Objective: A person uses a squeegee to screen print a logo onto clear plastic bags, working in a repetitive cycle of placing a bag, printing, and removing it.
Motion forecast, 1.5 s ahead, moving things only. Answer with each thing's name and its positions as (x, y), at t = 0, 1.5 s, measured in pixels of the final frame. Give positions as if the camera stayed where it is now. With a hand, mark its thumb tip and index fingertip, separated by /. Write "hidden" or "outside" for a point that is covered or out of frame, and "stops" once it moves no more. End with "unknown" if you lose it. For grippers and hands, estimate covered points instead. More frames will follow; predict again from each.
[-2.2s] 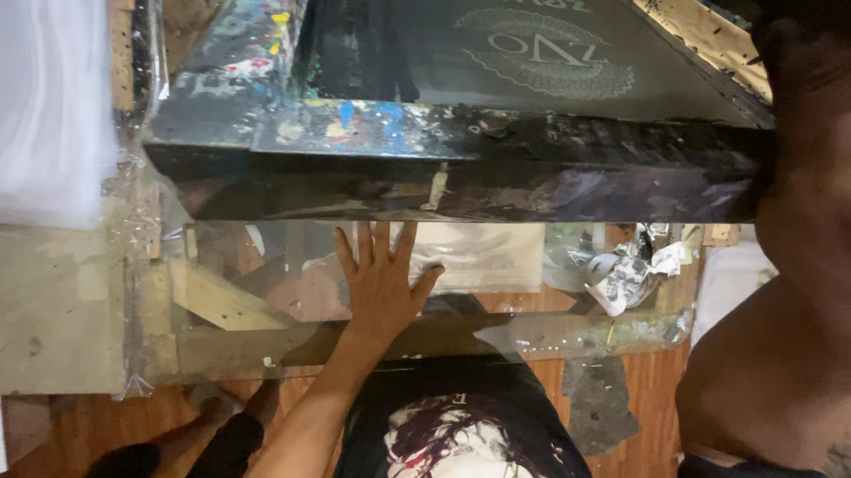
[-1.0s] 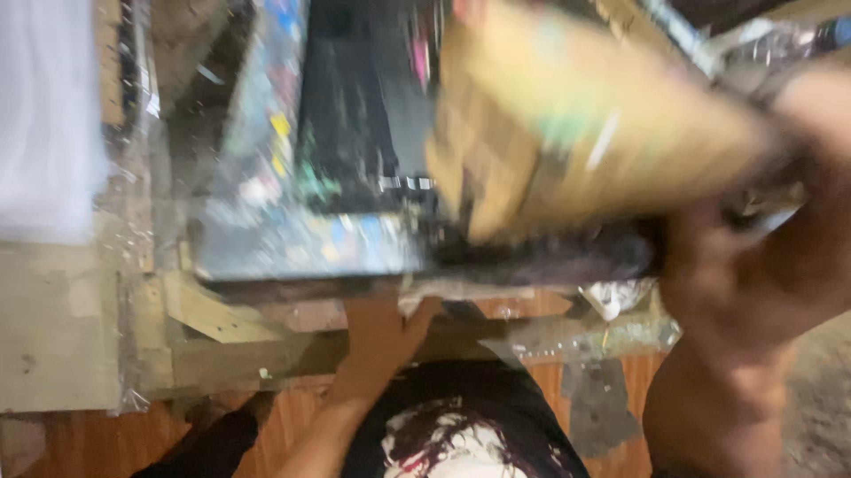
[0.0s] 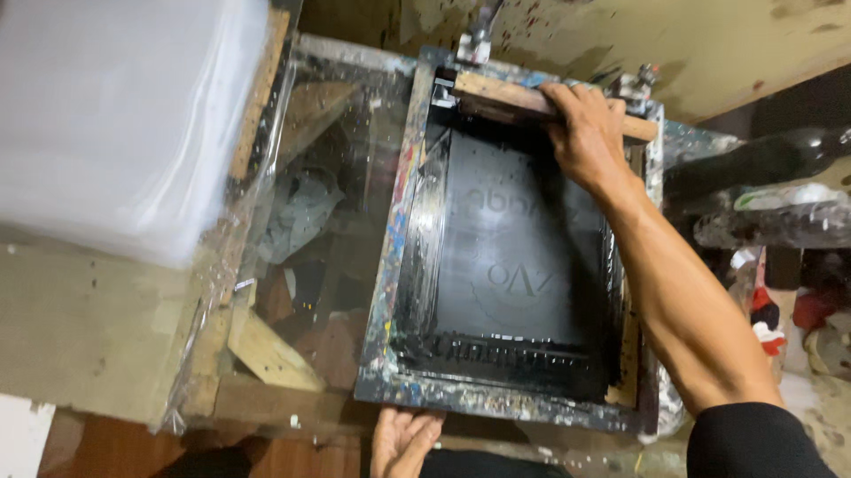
wooden squeegee: (552, 109) (537, 207)
left hand: (434, 434)/(418, 400) (425, 414)/(405, 443)
right hand: (555, 135)/(543, 98) (545, 235)/(536, 194)

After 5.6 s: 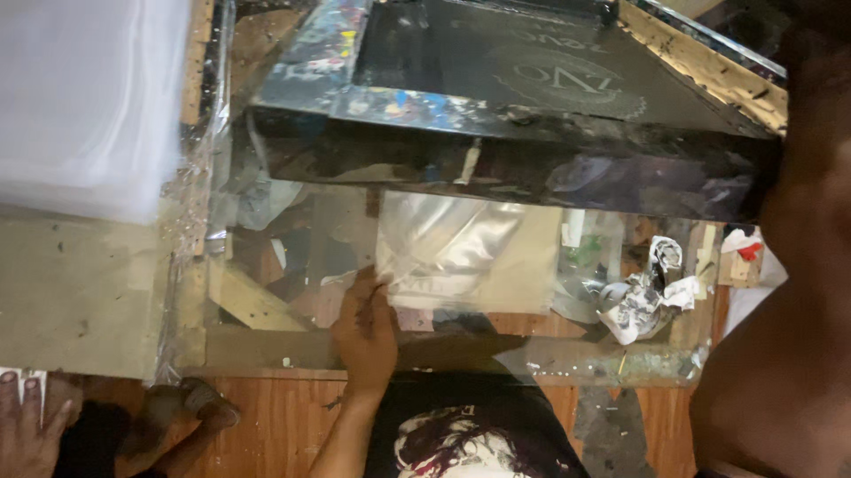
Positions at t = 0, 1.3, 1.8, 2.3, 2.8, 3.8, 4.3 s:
paint-splattered screen printing frame: (519, 80) hidden (482, 149) (488, 154) (483, 160) (486, 157) (477, 160)
wooden squeegee: hidden hidden (550, 254) (518, 170) (505, 51) (504, 179) (499, 64)
clear plastic bag: (468, 252) (463, 274) hidden hidden hidden hidden hidden
left hand: (378, 302)/(385, 289) (391, 300)/(371, 271) (436, 386)/(404, 353) (427, 376)/(398, 358) (424, 370)/(392, 362) (414, 332)/(412, 340) (415, 336)/(404, 350)

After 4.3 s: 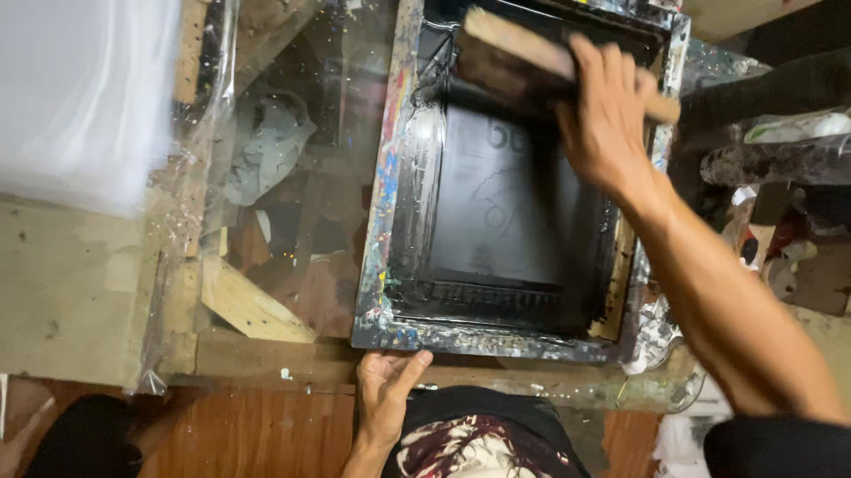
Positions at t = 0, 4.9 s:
paint-splattered screen printing frame: (516, 173) (584, 204)
wooden squeegee: (565, 73) (747, 238)
left hand: (430, 357)/(417, 370) (463, 382)/(445, 342)
right hand: (565, 113)/(573, 44) (841, 290)/outside

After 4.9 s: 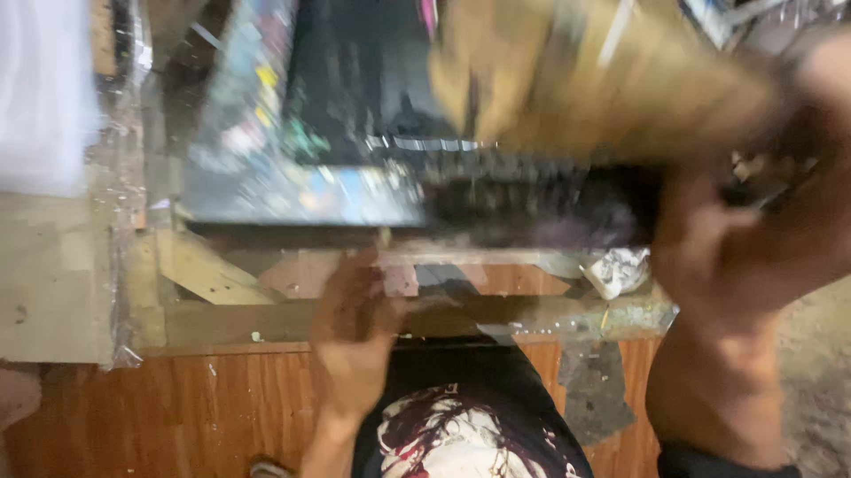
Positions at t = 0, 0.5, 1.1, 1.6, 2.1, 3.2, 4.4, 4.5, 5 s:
paint-splattered screen printing frame: (452, 80) (456, 98) (452, 111) (460, 108) (460, 111) outside (443, 43) (439, 37) (461, 106)
wooden squeegee: (612, 80) (512, 235) outside (476, 204) (472, 47) hidden (633, 91) (571, 166) (497, 8)
clear plastic bag: hidden hidden hidden hidden hidden (437, 179) (229, 171) (217, 177) (217, 177)
left hand: (399, 305)/(379, 271) (414, 345)/(387, 316) (397, 317)/(387, 317) (393, 297)/(387, 305) (394, 301)/(403, 314) (363, 276)/(314, 245) (260, 331)/(196, 308) (350, 343)/(303, 287) (405, 329)/(377, 321)
right hand: (704, 109)/(742, 66) (530, 257)/(505, 222) (493, 39)/outside (480, 229)/(456, 187) (475, 81)/(462, 23) (774, 132)/(835, 10) (716, 122)/(778, 74) (646, 191)/(675, 161) (509, 57)/outside

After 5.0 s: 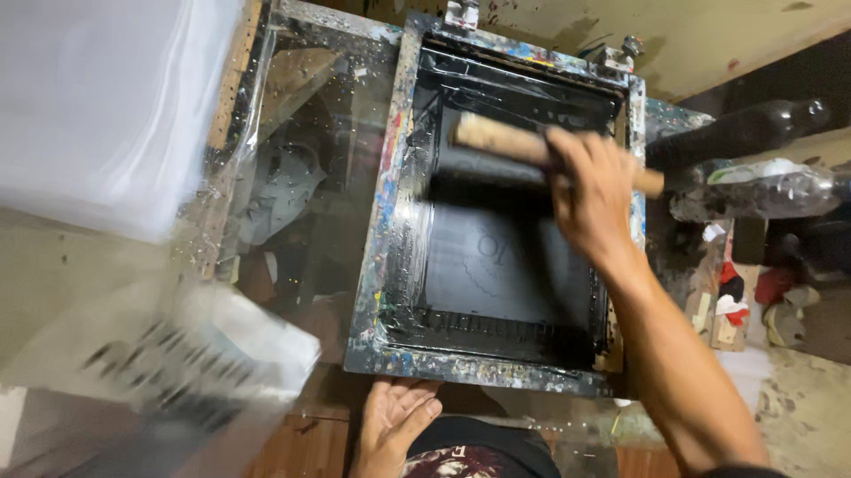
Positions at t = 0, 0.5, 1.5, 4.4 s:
paint-splattered screen printing frame: (505, 212) (504, 213) (502, 215) (603, 210)
wooden squeegee: (556, 157) (530, 163) (518, 228) hidden
left hand: (431, 411)/(402, 397) (432, 404)/(411, 399) (424, 375)/(430, 386) (297, 436)/(258, 429)
right hand: (560, 192)/(552, 143) (537, 190)/(512, 151) (512, 258)/(510, 213) (841, 207)/outside

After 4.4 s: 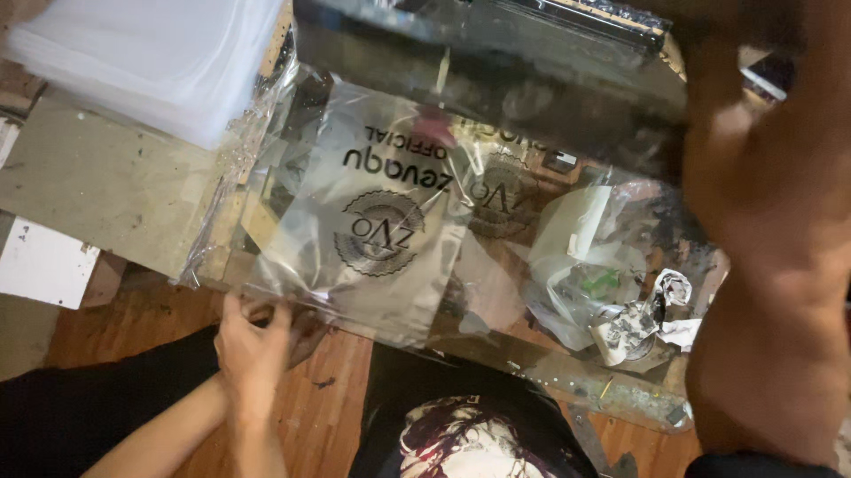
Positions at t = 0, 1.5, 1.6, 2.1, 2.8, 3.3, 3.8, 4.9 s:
paint-splattered screen printing frame: (519, 40) (502, 139) (498, 140) (506, 155) (500, 152) (500, 137) stops
wooden squeegee: hidden (545, 63) (546, 44) (518, 262) (555, 52) (495, 247) (510, 145) (509, 255)
left hand: (287, 307)/(258, 299) (414, 291)/(381, 314) (411, 291)/(397, 309) (410, 301)/(416, 285) (411, 294)/(386, 311) (416, 290)/(378, 312) (415, 289)/(396, 310) (414, 290)/(379, 313)
right hand: (720, 15)/outside (546, 89)/(539, 40) (544, 72)/(538, 24) (524, 273)/(512, 249) (560, 80)/(545, 31) (495, 263)/(482, 232) (513, 173)/(499, 124) (511, 280)/(498, 240)

